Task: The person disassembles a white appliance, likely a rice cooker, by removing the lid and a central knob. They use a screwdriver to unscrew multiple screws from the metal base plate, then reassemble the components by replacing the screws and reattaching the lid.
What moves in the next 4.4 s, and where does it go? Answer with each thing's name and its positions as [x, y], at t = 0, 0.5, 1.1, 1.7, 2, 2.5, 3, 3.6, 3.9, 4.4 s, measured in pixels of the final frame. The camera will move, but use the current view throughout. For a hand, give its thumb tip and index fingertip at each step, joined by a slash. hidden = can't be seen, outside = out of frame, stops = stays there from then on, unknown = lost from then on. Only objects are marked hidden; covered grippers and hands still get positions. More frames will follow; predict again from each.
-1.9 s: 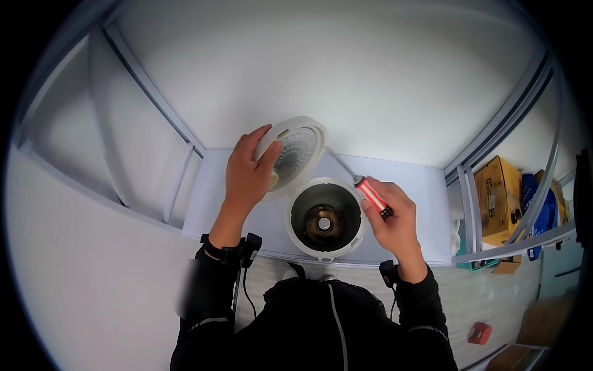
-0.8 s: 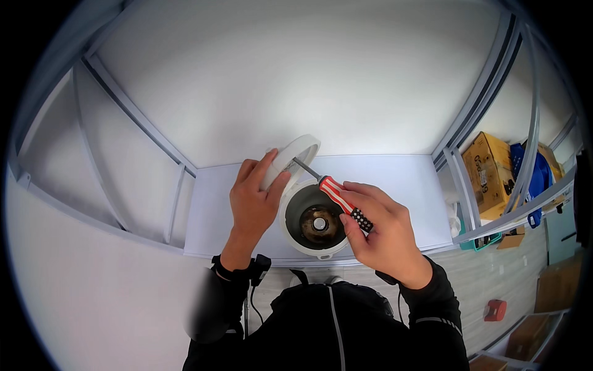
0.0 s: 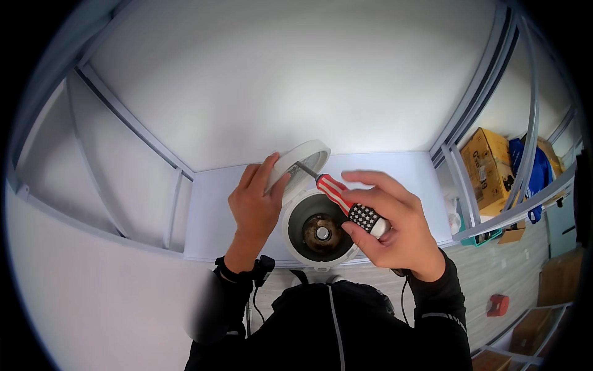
stars-and-stripes screwdriver: [339, 195] [348, 213] [356, 140] [383, 151] [391, 154] [355, 142] [410, 189] [384, 192] [379, 201] [374, 203]
white plastic outer lid: [297, 165] [306, 169] [310, 172] [312, 179] [317, 180] [322, 185] [293, 172] [262, 180] [259, 188] [262, 206]
round metal inner lid plate: [303, 173] [311, 176] [318, 180] [324, 203] [327, 214] [332, 233] stops
left hand: [285, 175]/[274, 156] [293, 179]/[285, 157] [305, 196]/[305, 155] [317, 195]/[328, 156] [323, 206]/[332, 160] [327, 215]/[337, 167] [285, 161]/[280, 136] [232, 174]/[233, 162] [231, 191]/[232, 183] [237, 211]/[235, 203]
right hand: [346, 224]/[345, 197] [335, 226]/[350, 215] [359, 203]/[371, 203] [373, 185]/[380, 187] [374, 183]/[382, 185] [366, 188]/[372, 192] [423, 168]/[420, 173] [392, 194]/[394, 195] [384, 210]/[390, 208] [378, 218]/[386, 210]

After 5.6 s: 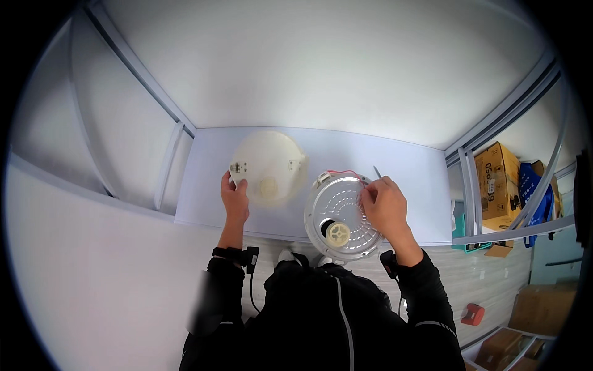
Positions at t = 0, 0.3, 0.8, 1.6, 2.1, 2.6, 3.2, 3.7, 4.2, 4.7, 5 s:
white plastic outer lid: [268, 168] [273, 153] [298, 160] [295, 155] [261, 152] [259, 165] [269, 175] [271, 168] stops
short red wire: [350, 173] [369, 159] [379, 164] [382, 167] [408, 165] [397, 184] stops
cream plastic steam valve: [337, 235] [337, 235] [337, 235] [337, 235] [337, 235] [337, 235] [337, 235] [337, 235] [340, 234] [346, 221] [377, 197]
left hand: [244, 180]/[232, 170] [240, 172]/[228, 157] [257, 179]/[247, 160] [255, 175]/[245, 157] [231, 176]/[221, 165] [235, 185]/[225, 178] [250, 192]/[239, 187] [258, 183]/[245, 180] [248, 183]/[226, 177] [272, 200]/[262, 188] [281, 201]/[277, 192]
right hand: [365, 192]/[369, 193] [381, 181]/[382, 183] [389, 190]/[391, 192] [395, 192]/[395, 193] [413, 182]/[410, 185] [404, 196]/[403, 199] [398, 199]/[398, 197] [365, 251]/[378, 207] [341, 253]/[336, 221] [341, 235]/[342, 208] [383, 199]/[376, 182]

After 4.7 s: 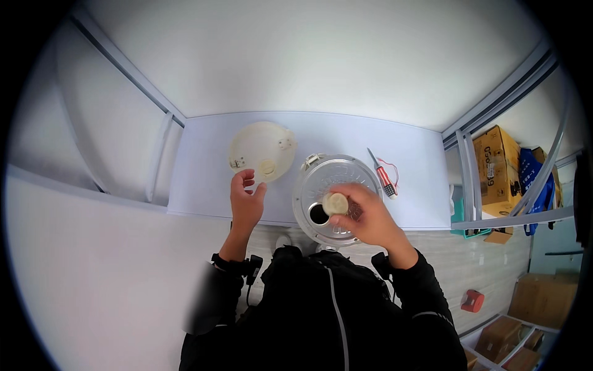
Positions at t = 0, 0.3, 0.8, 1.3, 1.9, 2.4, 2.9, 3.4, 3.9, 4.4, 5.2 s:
stars-and-stripes screwdriver: [384, 176] [384, 176] [384, 176] [384, 176] [384, 176] [384, 176] [384, 176] [384, 176] [384, 176] [384, 176] [402, 181]
cream plastic steam valve: [335, 204] [368, 179] [353, 188] [339, 198] [348, 200] [341, 199] [371, 214] [403, 212] [409, 202] stops
thin white sealing ring: hidden hidden [357, 188] [339, 197] [352, 198] [410, 196] [413, 195] [424, 201] stops
left hand: [262, 185]/[251, 173] [271, 185]/[266, 176] [352, 214]/[353, 173] [345, 219]/[342, 182] [349, 217]/[354, 181] [341, 214]/[348, 185] [369, 227]/[375, 199] [408, 224]/[402, 205] [409, 210]/[409, 192] [409, 214]/[405, 194] [346, 228]/[329, 207]
right hand: [332, 219]/[332, 190] [376, 180]/[368, 163] [374, 180]/[349, 168] [352, 193]/[338, 181] [354, 199]/[350, 184] [412, 194]/[411, 194] [413, 191]/[414, 194] [420, 199]/[421, 199] [421, 202]/[423, 202] [418, 195]/[421, 191] [371, 191]/[379, 176]

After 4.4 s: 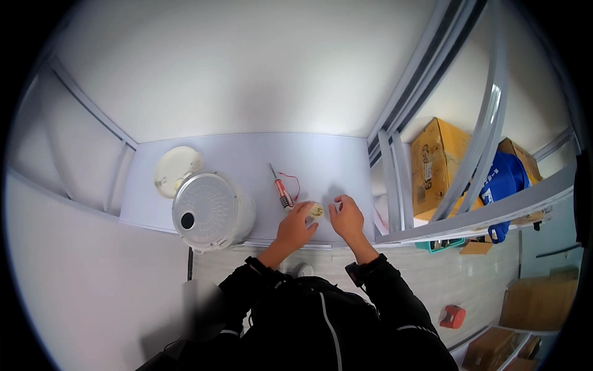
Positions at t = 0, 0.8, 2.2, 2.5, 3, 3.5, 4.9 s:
stars-and-stripes screwdriver: [281, 188] [279, 187] [189, 215] [183, 214] [184, 214] [179, 213] [159, 213]
left hand: [316, 226]/[312, 205] [226, 235]/[205, 215] [229, 221]/[225, 215] stops
right hand: [330, 206]/[336, 201] [279, 203]/[288, 189] [210, 220]/[233, 189] [205, 218]/[222, 191] [202, 220]/[219, 197] [185, 207]/[200, 194] [189, 210]/[182, 185]

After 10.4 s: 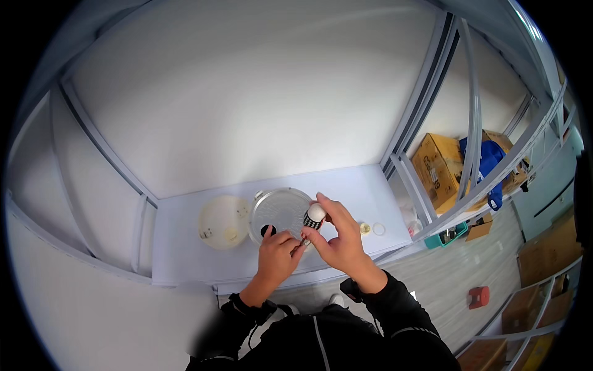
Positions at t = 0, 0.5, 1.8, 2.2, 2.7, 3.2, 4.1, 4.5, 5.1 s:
stars-and-stripes screwdriver: [310, 224] [373, 207] [405, 195] [376, 197] [329, 218] [308, 226] [298, 221] [301, 227] [298, 229]
round metal inner lid plate: [283, 220] [283, 220] [283, 220] [285, 221] [274, 222] [269, 220] stops
white rice cooker body: [283, 225] [283, 225] [283, 225] [287, 227] [278, 229] [268, 226] stops
small screw: hidden [329, 244] [340, 230] [340, 230] hidden hidden hidden hidden hidden
left hand: [303, 247]/[297, 245] [335, 247]/[331, 244] [334, 232]/[334, 221] [311, 238]/[309, 227] [283, 255]/[284, 249] [299, 246]/[297, 242] stops
right hand: [307, 232]/[314, 197] [380, 207]/[397, 173] [410, 192]/[417, 168] [383, 196]/[392, 167] [334, 221]/[348, 187] [303, 230]/[319, 200] [287, 225]/[305, 193] [299, 229]/[299, 204] [296, 232]/[296, 204]

